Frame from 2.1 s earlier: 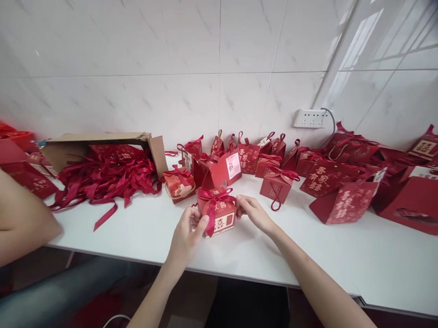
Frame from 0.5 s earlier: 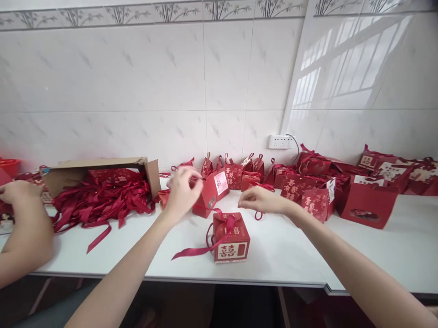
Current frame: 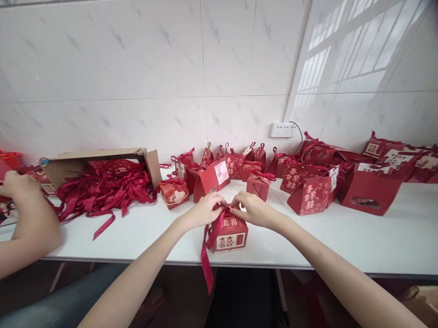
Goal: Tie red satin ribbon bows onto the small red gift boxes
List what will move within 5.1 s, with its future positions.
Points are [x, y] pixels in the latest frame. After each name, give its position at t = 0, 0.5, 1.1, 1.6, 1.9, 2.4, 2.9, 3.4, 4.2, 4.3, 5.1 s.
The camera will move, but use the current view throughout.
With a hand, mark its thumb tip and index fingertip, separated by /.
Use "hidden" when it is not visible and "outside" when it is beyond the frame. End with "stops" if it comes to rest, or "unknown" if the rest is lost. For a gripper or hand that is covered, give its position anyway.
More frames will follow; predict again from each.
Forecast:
small red gift box with cord handles: [229, 231] [226, 242] [229, 241] [237, 243] [237, 243] [239, 243] [241, 247] [245, 253] [252, 258] [252, 251] [232, 226]
red satin ribbon: [220, 218] [226, 235] [236, 233] [242, 235] [242, 233] [244, 233] [245, 236] [247, 241] [246, 236] [246, 232] [231, 200]
left hand: [222, 208]/[227, 212] [223, 221]/[219, 224] [233, 222]/[234, 223] [238, 223]/[235, 226] [237, 222]/[235, 224] [239, 227]/[237, 227] [240, 231]/[239, 227] [242, 238]/[239, 236] [239, 227]/[243, 219] [238, 224]/[241, 215] [221, 158]/[222, 157]
right hand: [232, 212]/[231, 213] [233, 224]/[234, 231] [242, 218]/[241, 225] [247, 219]/[246, 226] [241, 223]/[245, 226] [246, 219]/[244, 225] [248, 219]/[247, 223] [245, 230]/[250, 232] [250, 224]/[256, 223] [248, 215]/[257, 216] [250, 158]/[256, 172]

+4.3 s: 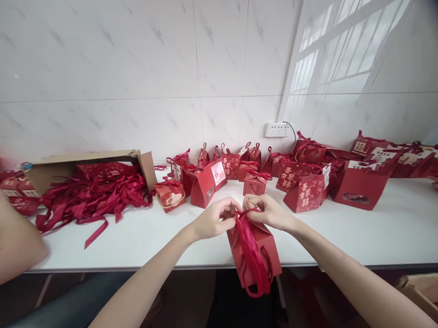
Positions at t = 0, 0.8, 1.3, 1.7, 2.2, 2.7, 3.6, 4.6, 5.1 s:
small red gift box with cord handles: [254, 251] [234, 227] [233, 229] [232, 229] [232, 230] [233, 230] [233, 228] stops
red satin ribbon: [246, 232] [231, 201] [227, 196] [228, 188] [231, 177] [231, 162] [230, 167] [234, 170] [234, 204]
left hand: [238, 224]/[241, 215] [220, 159]/[221, 157] [207, 137]/[210, 134] [219, 148]/[222, 144] [227, 147]/[234, 141] [242, 149]/[239, 158] [237, 159]/[240, 161] [222, 160]/[224, 160] [187, 202]/[185, 204]
right hand: [248, 215]/[257, 216] [249, 157]/[254, 171] [244, 168]/[240, 164] [237, 148]/[235, 147] [241, 141]/[231, 138] [231, 139]/[231, 133] [234, 168]/[233, 164] [249, 164]/[253, 162] [293, 196]/[301, 194]

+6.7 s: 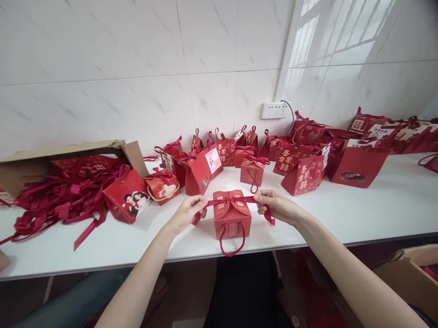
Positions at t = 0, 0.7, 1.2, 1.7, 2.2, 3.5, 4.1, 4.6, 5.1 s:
left hand: [210, 200]/[202, 209] [210, 206]/[203, 214] [218, 203]/[219, 204] [222, 199]/[219, 201] [228, 184]/[228, 186] [229, 195]/[231, 206] [222, 201]/[219, 206] [220, 202]/[218, 210] [219, 204]/[213, 216]
right hand: [253, 196]/[260, 202] [252, 207]/[256, 212] [226, 191]/[221, 195] [228, 194]/[226, 192] [228, 197]/[225, 199] [233, 203]/[235, 205] [246, 201]/[246, 207] [229, 188]/[232, 192] [239, 179]/[246, 192]

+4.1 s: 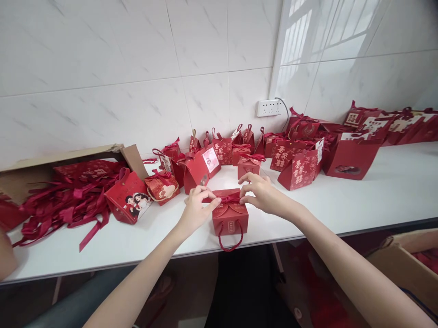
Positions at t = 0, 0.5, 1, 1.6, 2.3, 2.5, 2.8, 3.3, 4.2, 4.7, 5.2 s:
small red gift box with cord handles: [229, 213] [229, 213] [229, 213] [227, 211] [230, 210] [231, 210] [233, 208] [234, 211] [239, 212] [235, 212] [234, 212]
red satin ribbon: [227, 200] [227, 198] [226, 200] [225, 199] [227, 201] [228, 202] [231, 203] [232, 206] [239, 207] [231, 202] [233, 204]
left hand: [218, 199]/[216, 203] [216, 199]/[215, 207] [216, 201]/[210, 213] [215, 200]/[207, 212] [215, 202]/[208, 214] [215, 203]/[208, 217] [215, 203]/[209, 217] [213, 206]/[209, 220] [223, 197]/[227, 194] [213, 192]/[209, 199] [214, 210]/[214, 223]
right hand: [242, 197]/[242, 203] [224, 185]/[228, 190] [234, 177]/[241, 188] [236, 197]/[243, 205] [237, 196]/[244, 208] [239, 196]/[248, 208] [242, 192]/[252, 205] [245, 195]/[258, 207] [260, 214]/[250, 204] [270, 202]/[265, 214] [253, 213]/[261, 230]

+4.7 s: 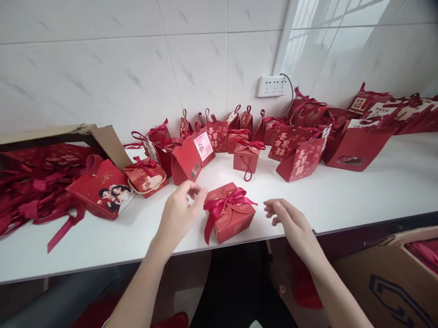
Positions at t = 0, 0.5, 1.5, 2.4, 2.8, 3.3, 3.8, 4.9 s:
left hand: [204, 188]/[199, 196] [205, 211]/[204, 225] [201, 195]/[204, 196] [202, 191]/[207, 190] [211, 205]/[212, 206] [216, 204]/[211, 212] [212, 209]/[208, 210] [213, 202]/[211, 201]
right hand: [271, 201]/[263, 212] [252, 215]/[259, 232] [264, 199]/[254, 220] [259, 190]/[257, 204] [239, 190]/[239, 195] [239, 189]/[240, 188] [238, 188]/[239, 186] [239, 192]/[239, 189]

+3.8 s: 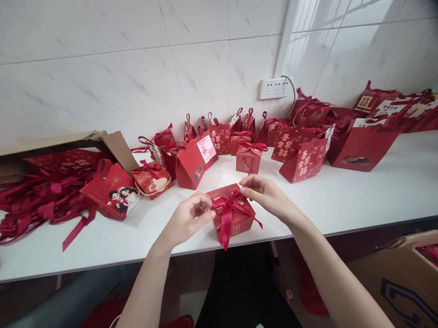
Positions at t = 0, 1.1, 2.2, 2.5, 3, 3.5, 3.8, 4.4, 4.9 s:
small red gift box with cord handles: [231, 211] [232, 216] [236, 220] [236, 220] [236, 220] [232, 221] [232, 221] [230, 221] [236, 220]
red satin ribbon: [228, 203] [229, 207] [231, 211] [231, 210] [231, 211] [227, 211] [227, 211] [227, 211] [233, 221]
left hand: [215, 210]/[211, 210] [215, 202]/[214, 201] [218, 200]/[216, 217] [218, 198]/[213, 215] [221, 205]/[216, 221] [213, 204]/[208, 211] [210, 206]/[205, 208] [197, 206]/[199, 215] [214, 210]/[211, 217]
right hand: [239, 188]/[241, 187] [241, 193]/[241, 190] [239, 195]/[241, 192] [242, 194]/[242, 193] [242, 195]/[242, 194] [238, 195]/[239, 197] [244, 199]/[245, 198] [259, 211]/[251, 195] [248, 243]/[251, 194]

